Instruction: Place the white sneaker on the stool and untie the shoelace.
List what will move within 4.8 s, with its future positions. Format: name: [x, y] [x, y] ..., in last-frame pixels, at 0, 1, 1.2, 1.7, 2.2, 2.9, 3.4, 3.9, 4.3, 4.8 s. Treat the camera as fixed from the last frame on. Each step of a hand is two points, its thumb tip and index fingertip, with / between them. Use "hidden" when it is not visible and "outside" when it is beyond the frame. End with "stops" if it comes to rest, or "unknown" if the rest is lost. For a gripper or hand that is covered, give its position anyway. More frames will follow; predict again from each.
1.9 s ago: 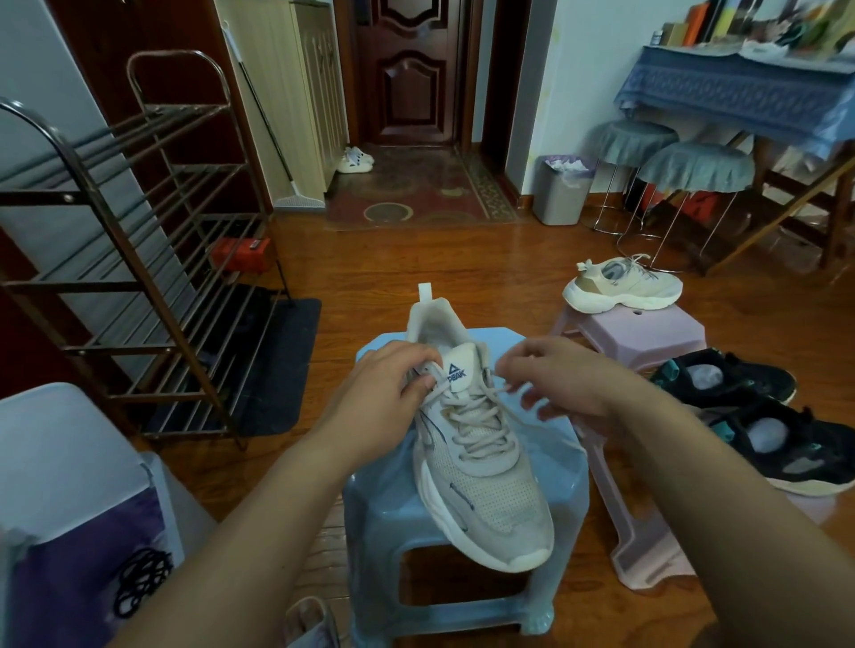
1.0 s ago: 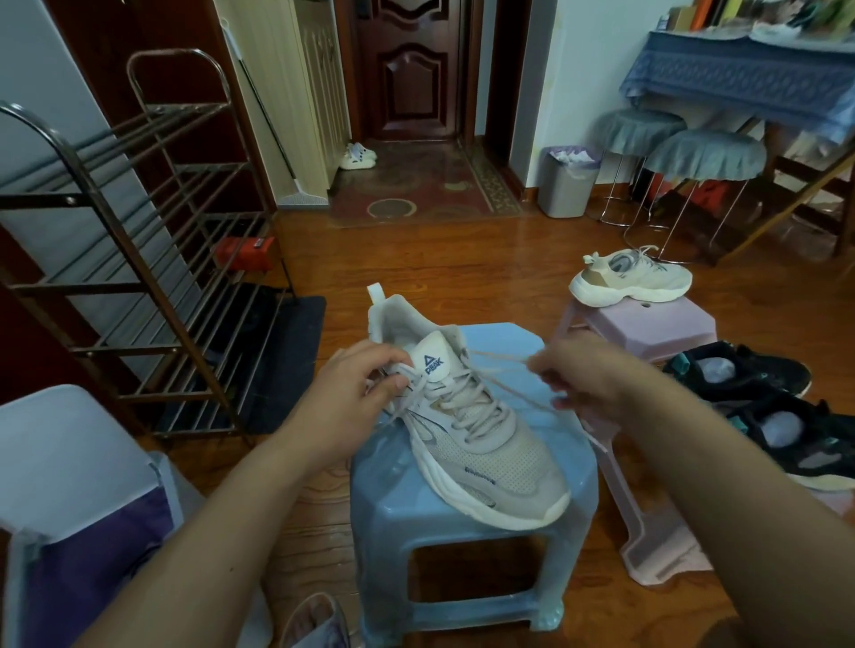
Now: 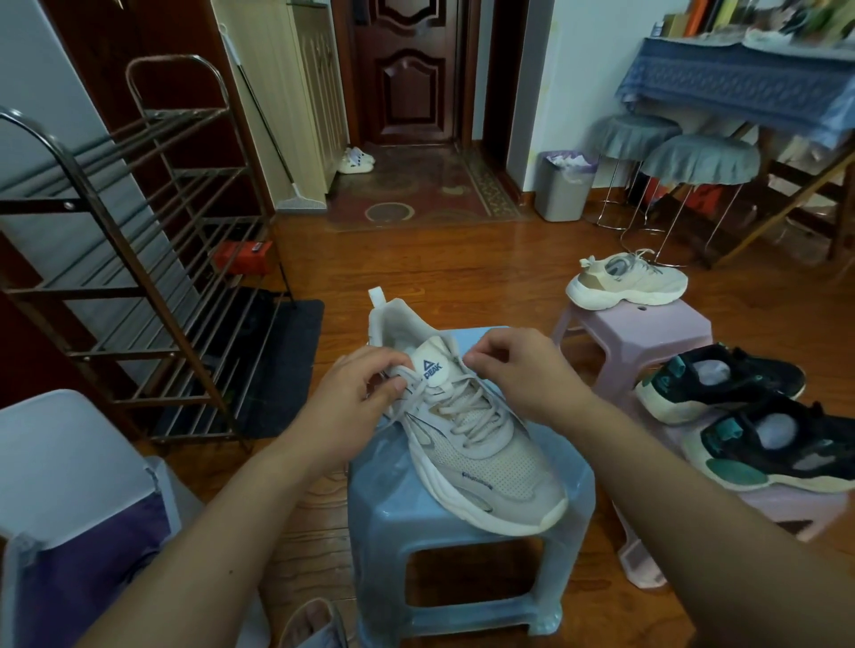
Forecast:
white Peak sneaker: [464, 430] [460, 437] [444, 427] [439, 419] [441, 422] [449, 431] [455, 432] [471, 425] [444, 415] [468, 422]
white shoelace: [464, 401] [432, 399] [426, 387] [439, 402] [445, 411] [462, 427] [483, 426] [489, 396] [445, 403] [492, 409]
left hand: [404, 377]/[420, 370] [410, 375]/[419, 369] [419, 374]/[423, 369] [427, 383]/[421, 385] [431, 388]/[423, 404] [437, 394]/[434, 410] stops
right hand: [461, 359]/[460, 368] [440, 396]/[452, 398] [430, 401]/[442, 397] [438, 417]/[460, 410] [432, 426]/[462, 416] [464, 409]/[478, 445] [466, 400]/[482, 425] [511, 326]/[506, 334] [423, 410]/[459, 405] [483, 505]/[521, 498]

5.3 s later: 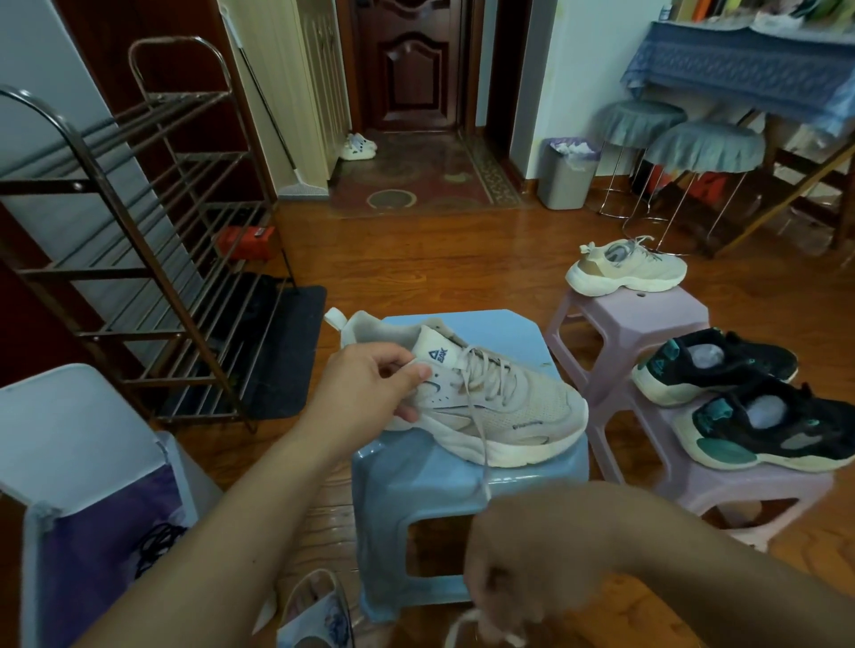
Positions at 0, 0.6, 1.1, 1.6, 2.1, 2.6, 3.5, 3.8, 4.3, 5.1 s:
white Peak sneaker: [468, 397] [473, 432] [476, 431] [477, 432] [480, 435] [481, 431] [481, 428] [477, 418] [446, 402] [442, 395]
white shoelace: [481, 401] [464, 419] [474, 417] [477, 417] [474, 419] [479, 412] [483, 413] [485, 408] [475, 437] [466, 372]
left hand: [426, 364]/[425, 379] [426, 398]/[412, 391] [432, 394]/[415, 391] [433, 390]/[416, 393] [436, 395]/[424, 392] [434, 393]/[423, 392] [433, 396]/[424, 393] [440, 388]/[421, 393] [427, 386]/[410, 393] [421, 376]/[398, 394]
right hand: [466, 572]/[485, 589] [473, 389]/[476, 378] [467, 357]/[501, 387] [511, 404]/[535, 399] [526, 397]/[512, 393] [559, 386]/[568, 404] [537, 342]/[541, 350] [581, 314]/[571, 307] [462, 398]/[470, 397] [478, 404]/[486, 404]

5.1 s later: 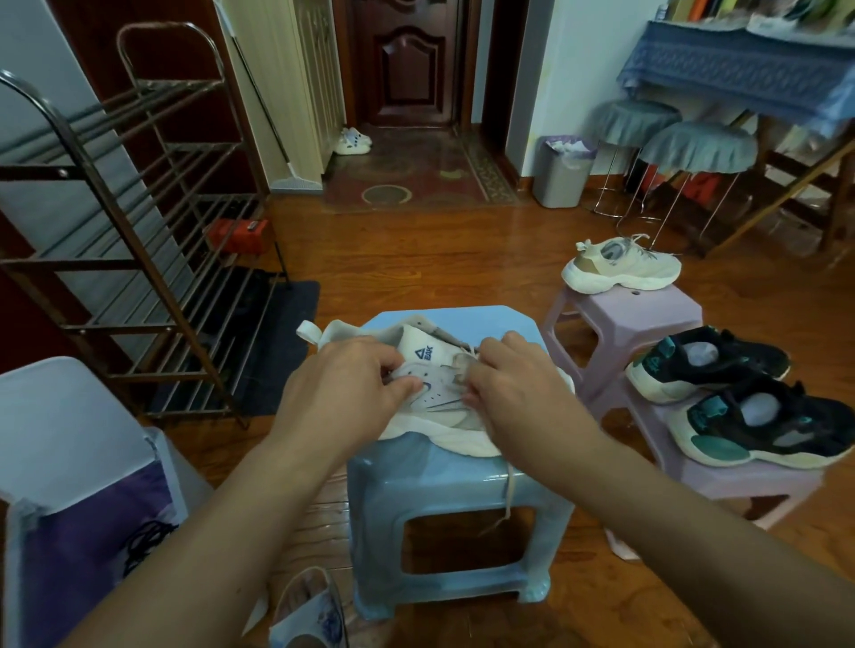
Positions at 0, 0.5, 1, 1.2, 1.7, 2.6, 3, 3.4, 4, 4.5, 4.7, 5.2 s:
white Peak sneaker: [441, 390] [423, 385] [418, 387] [417, 387] [435, 388] [425, 381] [442, 392] [430, 384] [446, 396] stops
white shoelace: [465, 367] [501, 487] [480, 475] [479, 491] [483, 389] [465, 358] [464, 385] [447, 396] [458, 390] [458, 387] [463, 394] [468, 388]
left hand: [420, 371]/[396, 389] [416, 370]/[388, 389] [411, 369]/[387, 392] [412, 371]/[389, 388] [410, 369]/[379, 390] [410, 369]/[388, 384] [394, 375]/[393, 365] [389, 372]/[397, 357] [392, 364]/[394, 359] [392, 366]/[399, 353] stops
right hand: [477, 400]/[485, 399] [444, 378]/[453, 387] [407, 388]/[450, 384] [434, 376]/[449, 385] [530, 389]/[483, 378] [424, 397]/[441, 408] [488, 358]/[469, 344] [462, 460]/[460, 474] [470, 369]/[489, 378] [471, 348]/[457, 348] [521, 401]/[523, 409] [561, 370]/[564, 385]

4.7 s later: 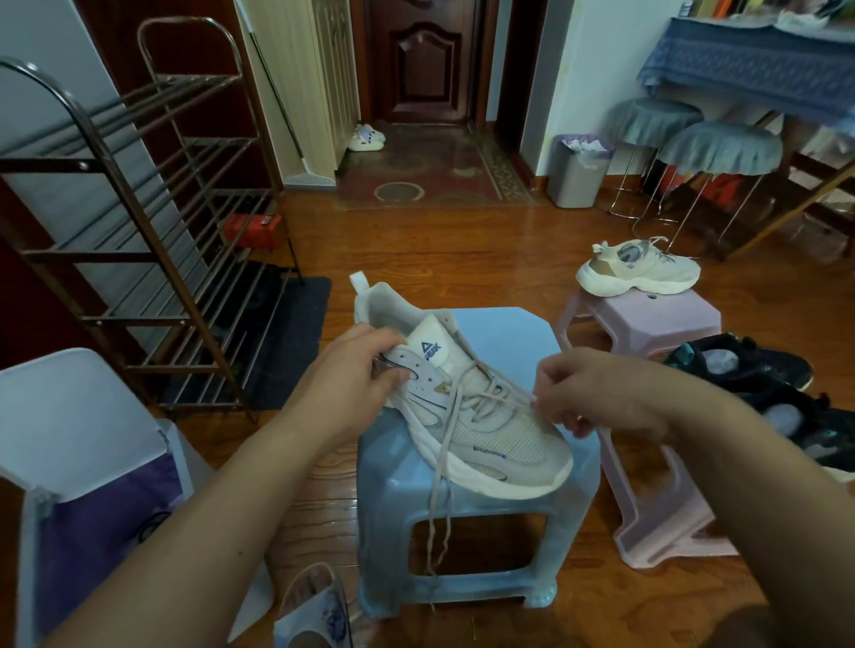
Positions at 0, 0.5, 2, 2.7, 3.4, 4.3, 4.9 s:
white Peak sneaker: [461, 401] [463, 400] [438, 389] [462, 395] [464, 394] [459, 390] [473, 389]
white shoelace: [477, 398] [481, 391] [476, 468] [496, 391] [502, 391] [494, 392] [538, 372]
left hand: [407, 367]/[412, 356] [403, 372]/[412, 359] [413, 373]/[420, 359] [410, 370]/[415, 359] [417, 373]/[422, 365] [418, 371]/[423, 363] [427, 370]/[430, 364]
right hand: [536, 407]/[539, 415] [577, 376]/[580, 391] [445, 402]/[451, 393] [520, 361]/[533, 361] [502, 346]/[518, 339] [495, 354]/[500, 354] [625, 369]/[632, 376]

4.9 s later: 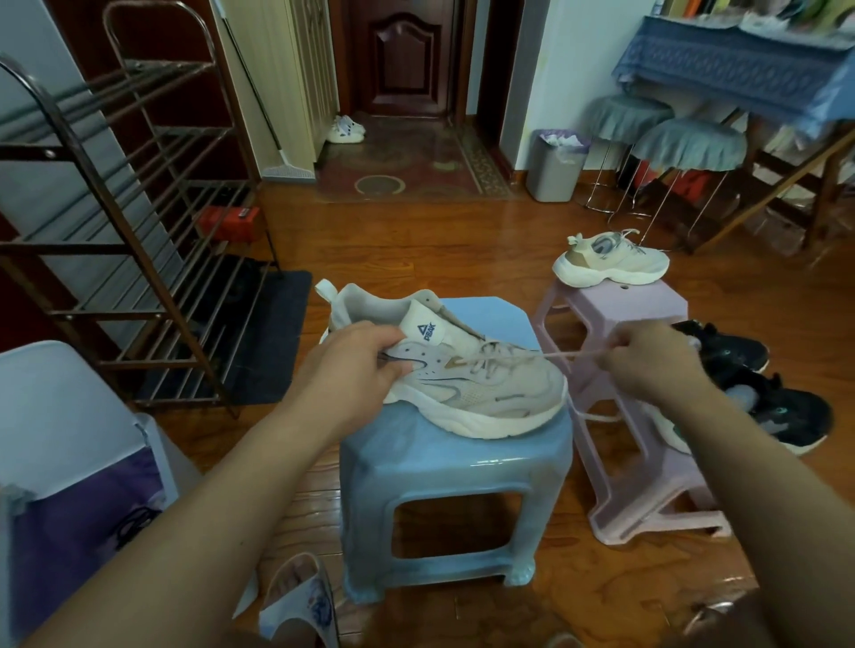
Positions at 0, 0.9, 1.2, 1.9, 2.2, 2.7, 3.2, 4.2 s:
white shoelace: [514, 357] [463, 381] [460, 387] [451, 391] [464, 388] [463, 380] [467, 384] [468, 385]
left hand: [407, 356]/[410, 350] [386, 356]/[390, 345] [387, 351]/[395, 337] [391, 347]/[385, 347] [396, 347]/[386, 350] [396, 344]/[383, 348] [398, 345]/[383, 349] [392, 354]/[381, 356]
right hand: [595, 352]/[601, 359] [486, 362]/[482, 373] [477, 365]/[482, 370] [454, 361]/[480, 380] [520, 380]/[532, 388] [518, 362]/[507, 365] [515, 368]/[513, 389] [528, 359]/[524, 368]

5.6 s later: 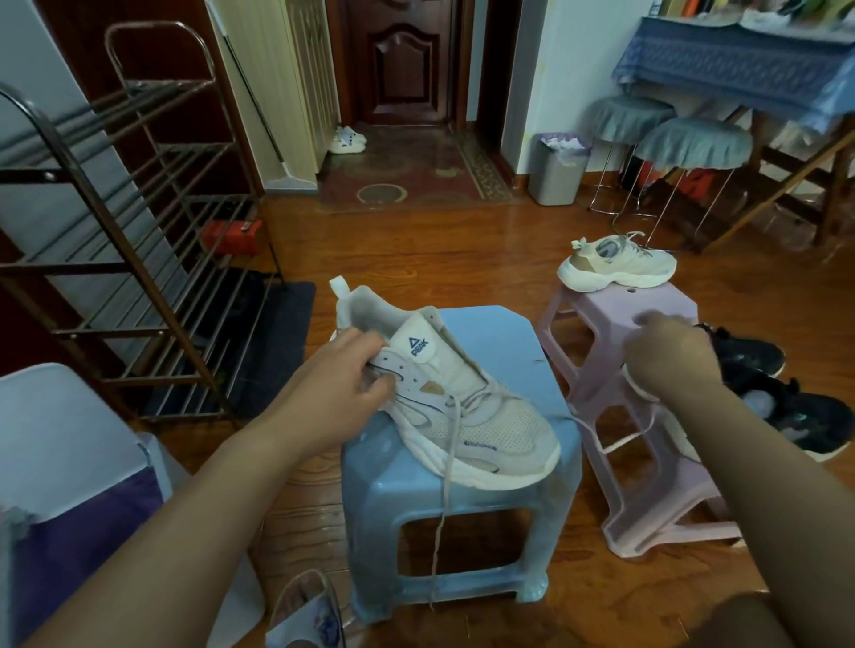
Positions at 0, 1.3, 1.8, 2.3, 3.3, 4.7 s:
white shoelace: [470, 404] [507, 396] [481, 420] [520, 392] [542, 370] [508, 378]
left hand: [396, 372]/[387, 376] [416, 378]/[390, 387] [413, 374]/[392, 385] stops
right hand: [635, 348]/[639, 335] [551, 384]/[518, 375] [486, 411]/[505, 393] [591, 357]/[592, 354] [634, 367]/[637, 356] [503, 491]/[525, 492]

